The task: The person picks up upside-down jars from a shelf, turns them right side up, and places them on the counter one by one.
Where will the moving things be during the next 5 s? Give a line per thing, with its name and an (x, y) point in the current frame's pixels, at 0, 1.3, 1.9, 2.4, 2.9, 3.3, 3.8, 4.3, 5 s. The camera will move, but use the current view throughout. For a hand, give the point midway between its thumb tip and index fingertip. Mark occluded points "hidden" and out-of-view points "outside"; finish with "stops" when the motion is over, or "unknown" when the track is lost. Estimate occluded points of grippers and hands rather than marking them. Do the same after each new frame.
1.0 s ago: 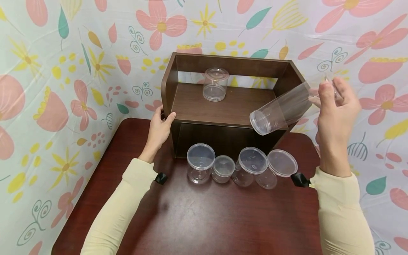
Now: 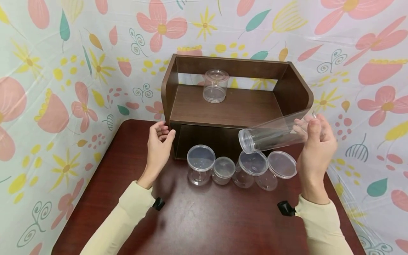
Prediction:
tall narrow clear plastic jar: (276, 132) (239, 147) (234, 149) (232, 148) (223, 144) (207, 140) (187, 136) (164, 133) (159, 143)
left hand: (176, 127) (215, 153) (218, 156) (217, 156) (204, 148) (186, 138) (164, 130) (144, 124) (150, 130)
right hand: (320, 116) (279, 135) (272, 137) (270, 136) (284, 133) (303, 126) (295, 123) (294, 127) (294, 127)

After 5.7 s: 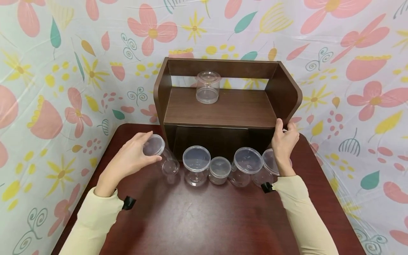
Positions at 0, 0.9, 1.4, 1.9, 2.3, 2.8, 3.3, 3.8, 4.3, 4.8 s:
tall narrow clear plastic jar: (163, 157) (174, 165) stops
left hand: (163, 145) (180, 152) (181, 153) (182, 153) (184, 150) (189, 123) (202, 92) (207, 76) (212, 71) (216, 74)

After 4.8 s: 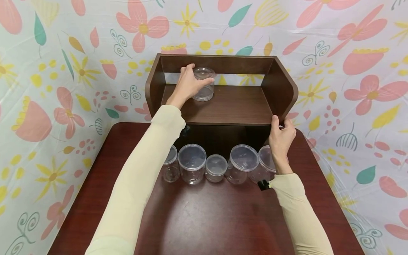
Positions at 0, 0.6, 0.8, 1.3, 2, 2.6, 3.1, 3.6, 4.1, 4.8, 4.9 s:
short clear plastic jar: (203, 84) (204, 85) (204, 87) (204, 90) (194, 100) (179, 114) (179, 124) (187, 131) (193, 134) (204, 141) (206, 141)
left hand: (210, 70) (212, 72) (212, 73) (209, 75) (194, 86) (175, 101) (173, 114) (183, 121) (190, 124) (201, 131) (203, 132)
right hand: (283, 121) (283, 121) (283, 121) (283, 120) (281, 121) (280, 117) (280, 118) (281, 121) (279, 130) (246, 144) (242, 146)

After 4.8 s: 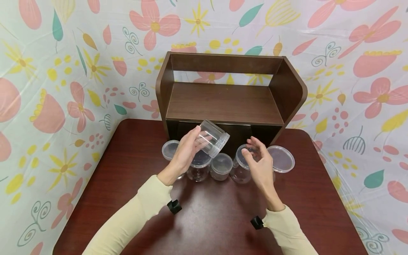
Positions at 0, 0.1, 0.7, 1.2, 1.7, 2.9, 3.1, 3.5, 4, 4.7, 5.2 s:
short clear plastic jar: (211, 139) (213, 140) (223, 146) (226, 149) (229, 148) (259, 147) (268, 146) (287, 144) (315, 143) (340, 141) (328, 150)
left hand: (209, 129) (211, 130) (221, 137) (223, 141) (221, 140) (188, 130) (178, 126) (163, 119) (162, 110) (169, 107) (174, 107)
right hand: (254, 143) (250, 145) (237, 151) (237, 151) (242, 151) (273, 148) (283, 146) (303, 144) (333, 141) (360, 138) (343, 145)

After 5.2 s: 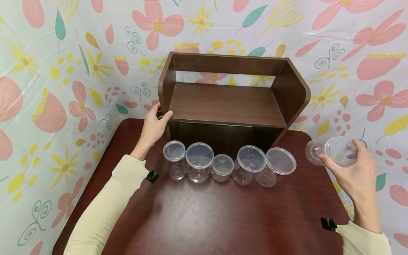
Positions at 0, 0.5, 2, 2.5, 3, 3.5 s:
short clear plastic jar: (330, 152) (320, 158) (297, 175) (293, 177) stops
right hand: (346, 148) (332, 156) (306, 172) (302, 174) stops

